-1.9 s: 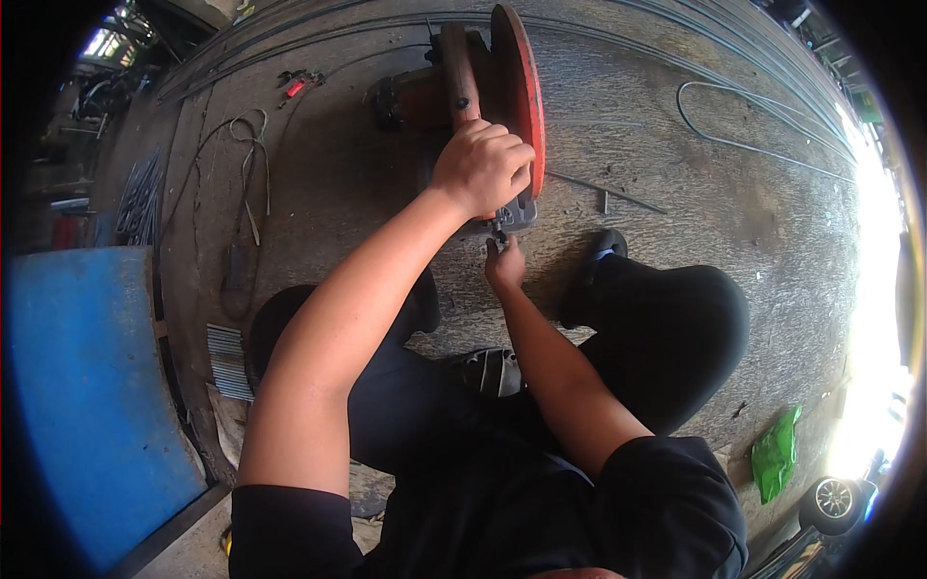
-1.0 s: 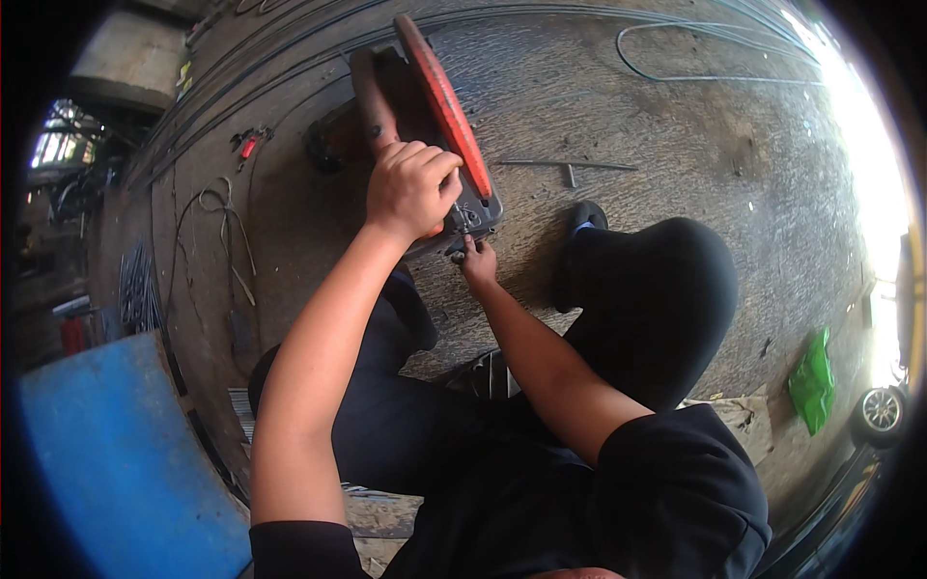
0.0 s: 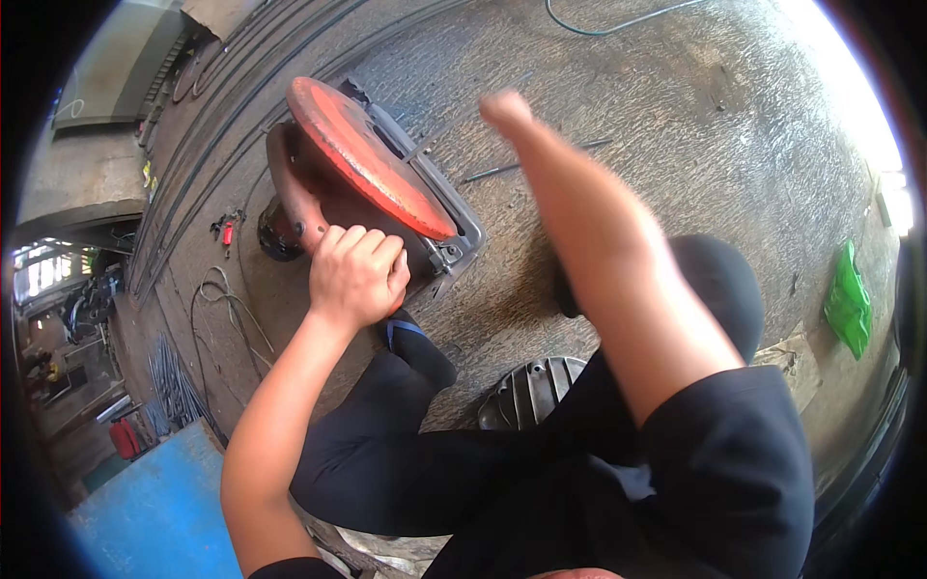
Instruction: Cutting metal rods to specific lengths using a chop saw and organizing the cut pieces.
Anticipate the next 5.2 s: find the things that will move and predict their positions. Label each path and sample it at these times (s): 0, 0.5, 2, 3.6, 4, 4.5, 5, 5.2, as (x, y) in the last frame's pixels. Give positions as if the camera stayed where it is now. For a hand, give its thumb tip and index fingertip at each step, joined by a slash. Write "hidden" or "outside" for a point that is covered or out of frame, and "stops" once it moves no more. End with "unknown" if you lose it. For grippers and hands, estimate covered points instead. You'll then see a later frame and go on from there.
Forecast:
red chop saw: (359, 181) (371, 165) stops
short dark metal rod: (514, 166) (545, 155) (486, 110) (480, 112) stops
left hand: (403, 255)/(393, 256) (416, 265)/(414, 250) stops
right hand: (477, 107)/(489, 114) (561, 139)/(564, 152) (510, 101)/(510, 104) (493, 102)/(490, 107) stops

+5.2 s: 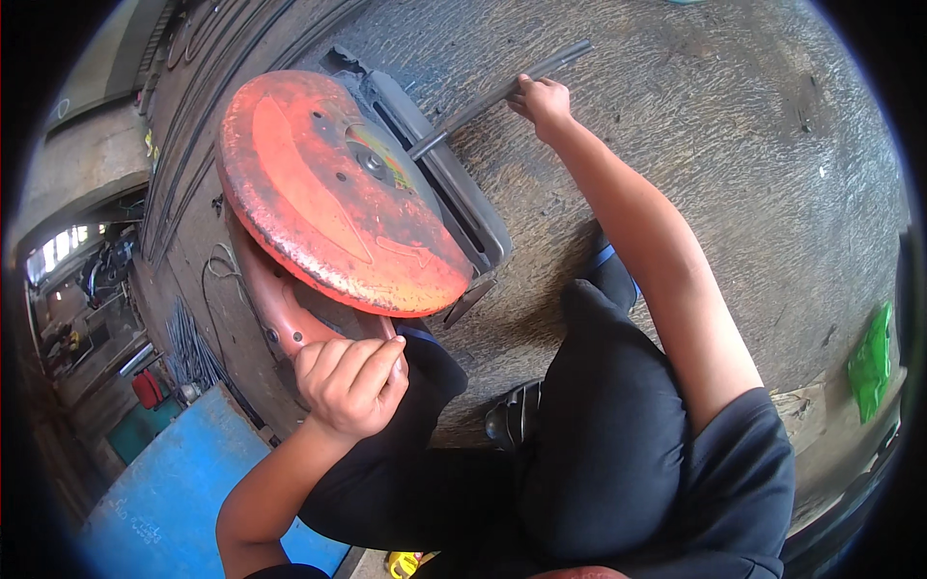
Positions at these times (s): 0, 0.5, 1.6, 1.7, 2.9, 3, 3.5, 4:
red chop saw: (348, 200) (330, 227) (333, 287) stops
short dark metal rod: (500, 96) (581, 157) (530, 260) stops
left hand: (394, 357)/(396, 341) (396, 349)/(395, 351) (472, 281)/(468, 282) (474, 280)/(469, 281) (483, 269)/(496, 275) (485, 267)/(497, 275) (479, 277)/(487, 281) (479, 273)/(492, 270)
right hand: (521, 76)/(518, 81) (603, 161)/(603, 168) (504, 251)/(517, 256) (504, 253)/(516, 258) (485, 298)/(504, 270) (485, 297)/(507, 268) (520, 307)/(512, 261) (505, 274)/(512, 255)

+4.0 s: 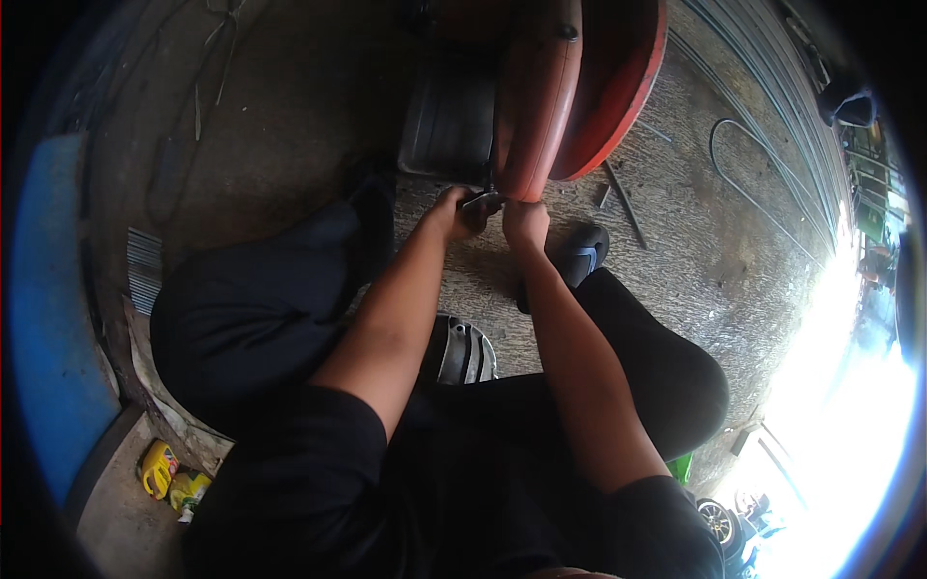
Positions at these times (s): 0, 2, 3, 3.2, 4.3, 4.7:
red chop saw: (543, 87) (552, 38) (559, 27) (580, 35) (569, 30) (564, 39)
left hand: (462, 188)/(476, 194) outside outside outside (562, 60)/(540, 54) (561, 68)/(524, 51)
right hand: (498, 203)/(507, 195) (445, 196)/(450, 182) (529, 198)/(520, 193) (700, 134)/(697, 120) (611, 61)/(660, 49) (602, 73)/(653, 59)

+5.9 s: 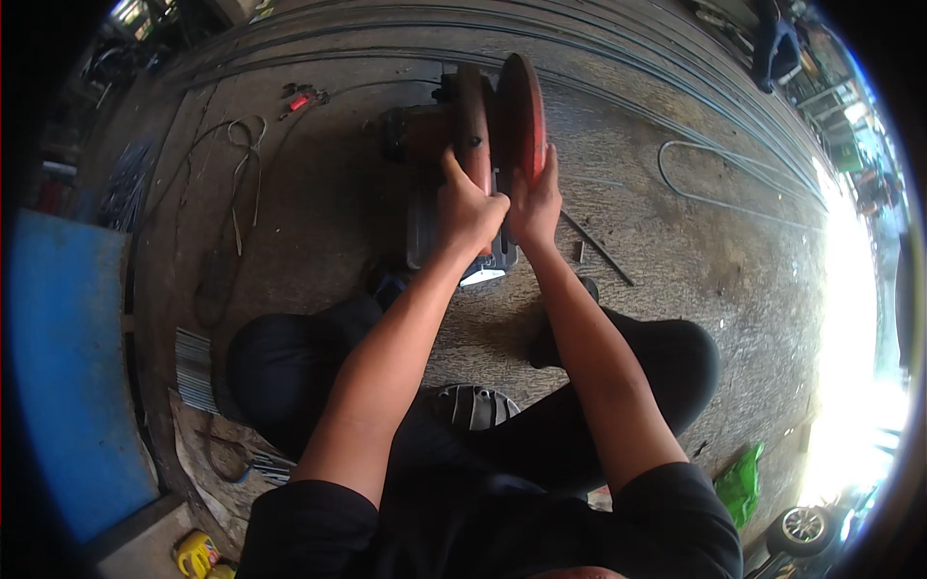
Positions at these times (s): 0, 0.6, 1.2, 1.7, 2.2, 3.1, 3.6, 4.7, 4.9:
left hand: (496, 195)/(449, 149) (498, 203)/(461, 160) (498, 203)/(467, 165) (496, 204)/(477, 184) stops

